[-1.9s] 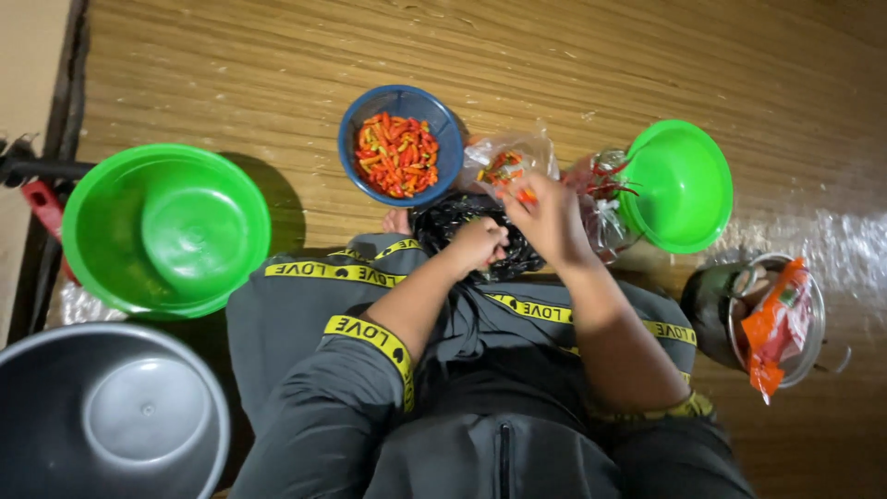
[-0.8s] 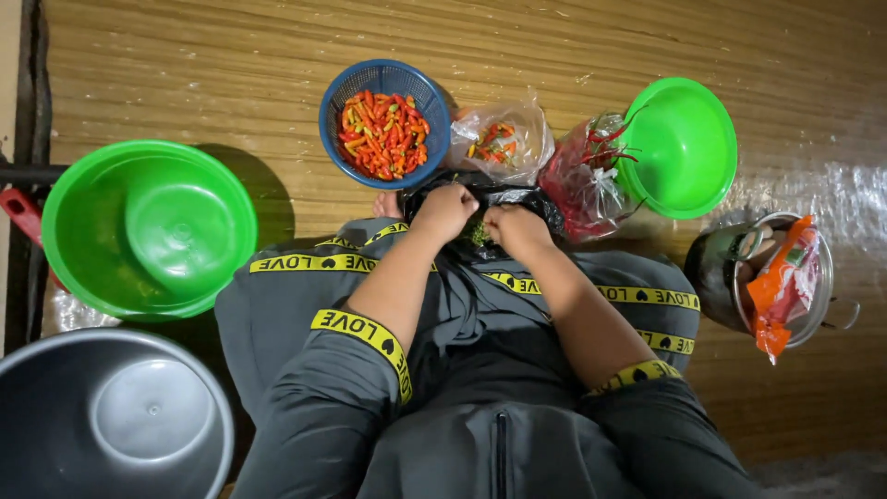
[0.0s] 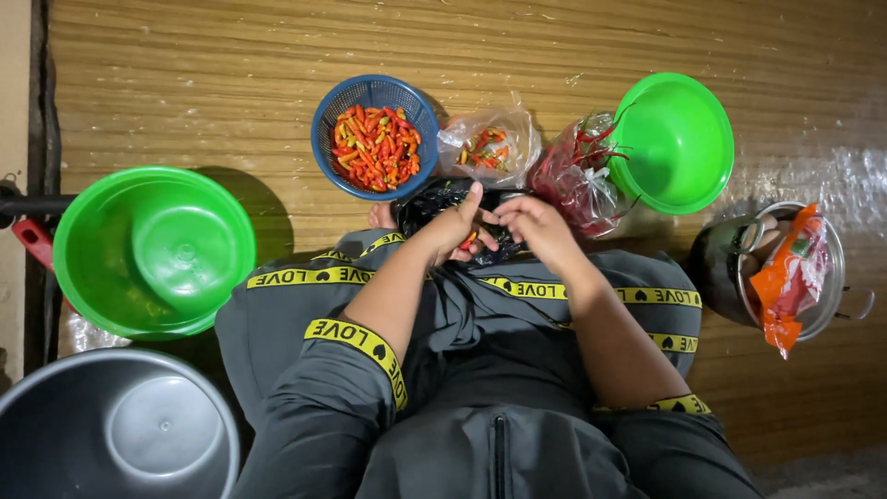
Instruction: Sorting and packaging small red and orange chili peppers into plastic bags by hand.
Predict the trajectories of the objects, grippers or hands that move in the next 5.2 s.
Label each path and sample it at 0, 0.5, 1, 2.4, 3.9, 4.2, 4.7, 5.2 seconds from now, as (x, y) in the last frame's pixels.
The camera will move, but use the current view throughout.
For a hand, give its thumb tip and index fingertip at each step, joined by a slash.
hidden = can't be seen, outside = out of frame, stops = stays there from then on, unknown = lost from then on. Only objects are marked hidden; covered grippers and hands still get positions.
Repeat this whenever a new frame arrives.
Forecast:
clear plastic bag of small chilies: (489, 148) (489, 148) (489, 148) (489, 148) (489, 148) (487, 141) (480, 133) (476, 134)
handful of small chili peppers: (471, 238) (500, 220) (509, 223) (486, 247) hidden hidden hidden hidden
left hand: (476, 182)/(497, 221) (495, 223)/(495, 228) (486, 195)/(499, 213) (479, 202)/(490, 226) (438, 202)/(431, 201) (470, 201)/(453, 193) (440, 156)/(444, 152) (451, 160)/(445, 132)
right hand: (516, 220)/(499, 211) (504, 219)/(506, 209) (525, 201)/(515, 200) (478, 256)/(472, 240) (486, 152)/(479, 156) (439, 159)/(454, 153) (460, 138)/(456, 133) (462, 144)/(467, 146)

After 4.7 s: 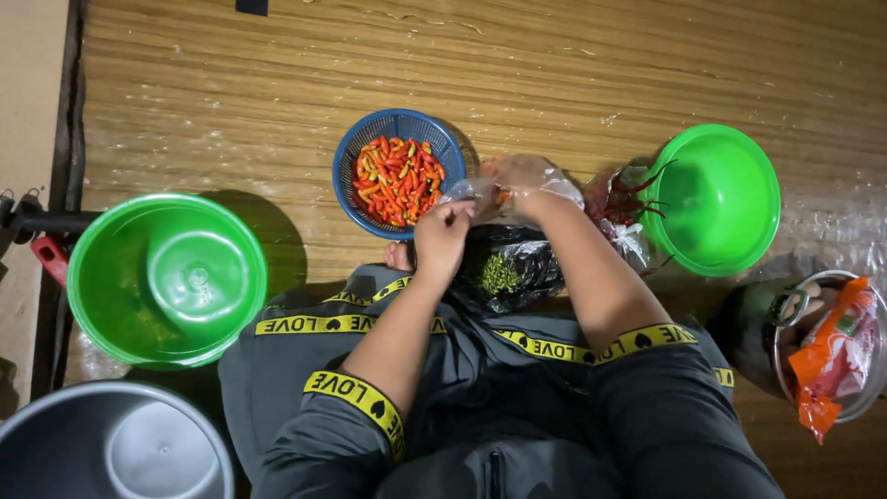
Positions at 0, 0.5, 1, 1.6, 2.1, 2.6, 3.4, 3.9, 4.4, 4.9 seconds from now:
handful of small chili peppers: hidden hidden (517, 199) (497, 258) (514, 262) (489, 254) (500, 257) (507, 275) (502, 286) (522, 286)
left hand: (471, 211)/(476, 206) (483, 218)/(479, 188) (464, 200)/(465, 198) (493, 227)/(519, 228) (525, 255)/(526, 248) (498, 247)/(496, 253) (514, 263)/(518, 254) (520, 275)/(517, 277) (524, 294)/(520, 295) (524, 284)/(519, 288)
right hand: (494, 195)/(490, 188) (494, 192)/(499, 193) (526, 210)/(515, 195) (518, 262)/(499, 250) (532, 277)/(540, 242) (511, 255)/(510, 245) (513, 243)/(514, 232) (512, 204)/(502, 200) (503, 310)/(503, 285) (528, 293)/(528, 273)

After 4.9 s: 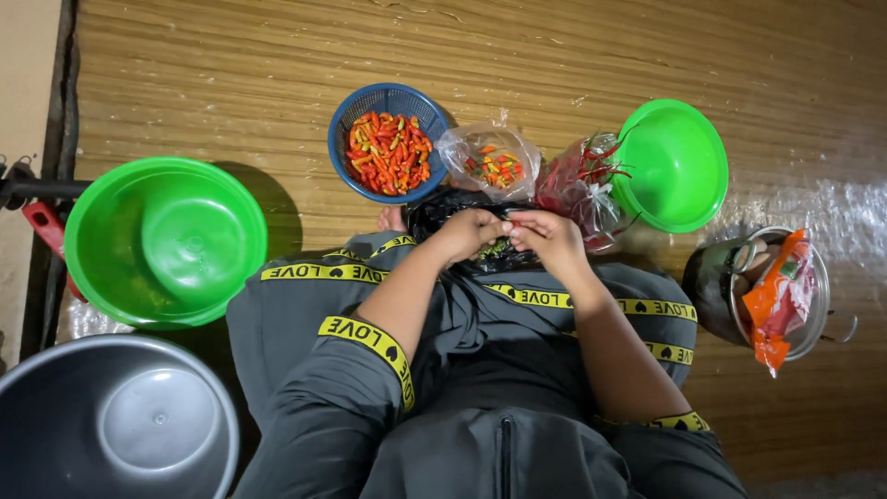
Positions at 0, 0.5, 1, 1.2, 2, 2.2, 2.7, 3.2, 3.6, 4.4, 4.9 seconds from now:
handful of small chili peppers: (506, 229) (504, 239) (483, 249) (484, 253) (512, 238) (518, 230) (517, 239) (523, 238) (481, 246) (500, 235) (494, 223)
left hand: (508, 226)/(503, 233) (501, 237)/(495, 241) (504, 207)/(503, 243) (504, 211)/(505, 245) (503, 236)/(504, 243) (504, 223)/(510, 229) (512, 225)/(500, 247) (504, 229)/(499, 234) (489, 230)/(491, 238) (510, 226)/(507, 229) (496, 199)/(507, 213)
right hand: (512, 233)/(511, 215) (506, 246)/(506, 238) (494, 254)/(491, 235) (490, 261)/(488, 240) (515, 245)/(519, 236) (517, 235)/(525, 229) (524, 225)/(517, 226) (508, 239)/(512, 230) (453, 162)/(452, 144) (519, 228)/(521, 222) (521, 233)/(522, 232)

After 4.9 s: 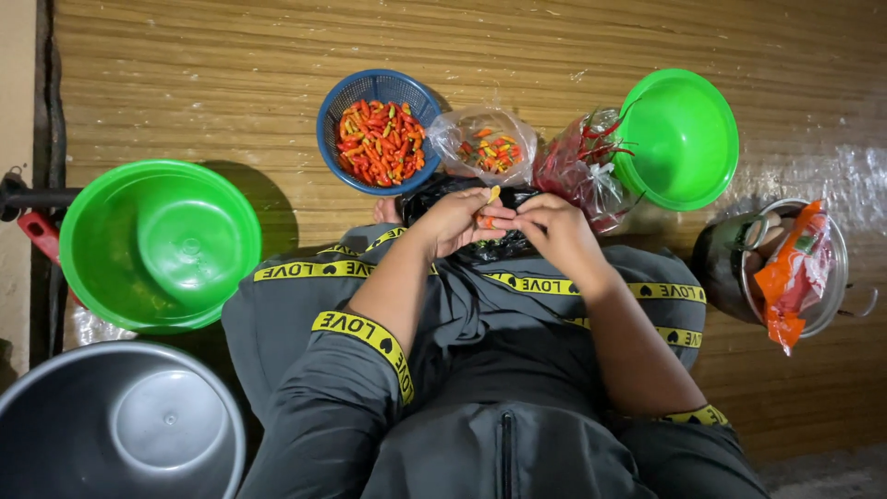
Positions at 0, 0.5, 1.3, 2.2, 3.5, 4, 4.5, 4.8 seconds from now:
clear plastic bag of small chilies: (484, 146) (484, 146) (484, 146) (484, 146) (484, 146) (484, 146) (484, 146) (484, 125)
handful of small chili peppers: (489, 215) (484, 207) (503, 200) (413, 128) hidden hidden hidden hidden
left hand: (491, 189)/(503, 204) (479, 192)/(491, 192) (504, 206)/(508, 208) (408, 135)/(414, 125) (485, 209)/(484, 210) (421, 172)/(427, 174) (365, 126)/(335, 116) (457, 143)/(458, 132)
right hand: (518, 224)/(519, 222) (491, 210)/(490, 204) (512, 209)/(519, 207) (422, 134)/(406, 112) (487, 216)/(491, 215) (441, 192)/(440, 185) (414, 151)/(413, 121) (476, 151)/(469, 140)

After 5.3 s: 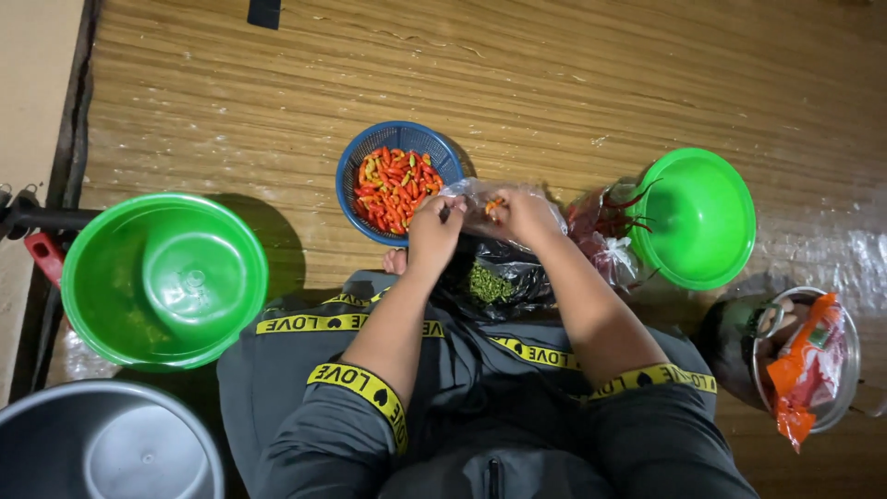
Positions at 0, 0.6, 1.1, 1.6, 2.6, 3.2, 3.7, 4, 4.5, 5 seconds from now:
handful of small chili peppers: (493, 207) (517, 248) (510, 257) (514, 272) (515, 282) (506, 289) (516, 281) (515, 281) (515, 280) hidden
left hand: (461, 208)/(460, 204) (514, 252)/(506, 245) (507, 262)/(505, 257) (484, 241)/(469, 218) (471, 234)/(463, 219) (502, 290)/(486, 268) (491, 282)/(491, 280) (492, 288)/(493, 281) (511, 282)/(513, 279) (412, 208)/(392, 187)
right hand: (490, 214)/(491, 206) (510, 255)/(507, 236) (516, 259)/(515, 257) (528, 273)/(522, 265) (522, 284)/(511, 273) (514, 292)/(512, 279) (527, 284)/(516, 273) (528, 289)/(515, 278) (527, 276)/(524, 270) (482, 304)/(475, 302)

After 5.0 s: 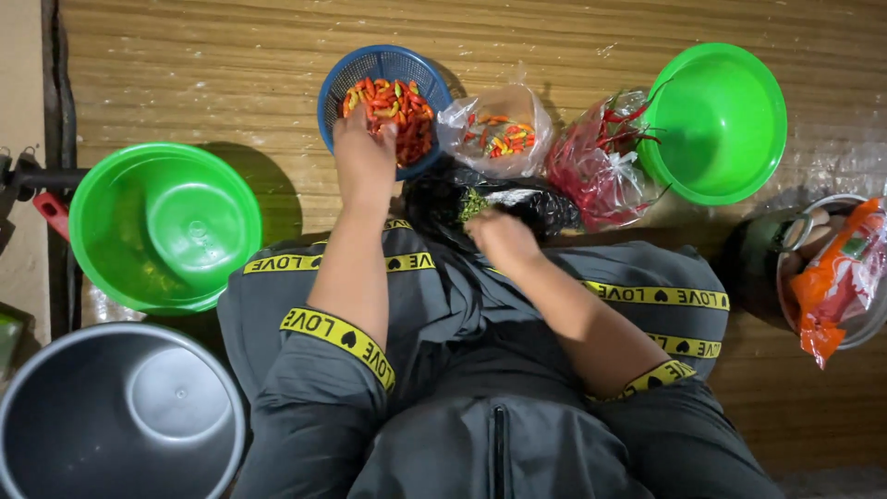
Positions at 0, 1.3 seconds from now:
left hand: (388, 132)/(365, 112) (463, 218)/(470, 225)
right hand: (477, 235)/(470, 233) (479, 213)/(480, 206)

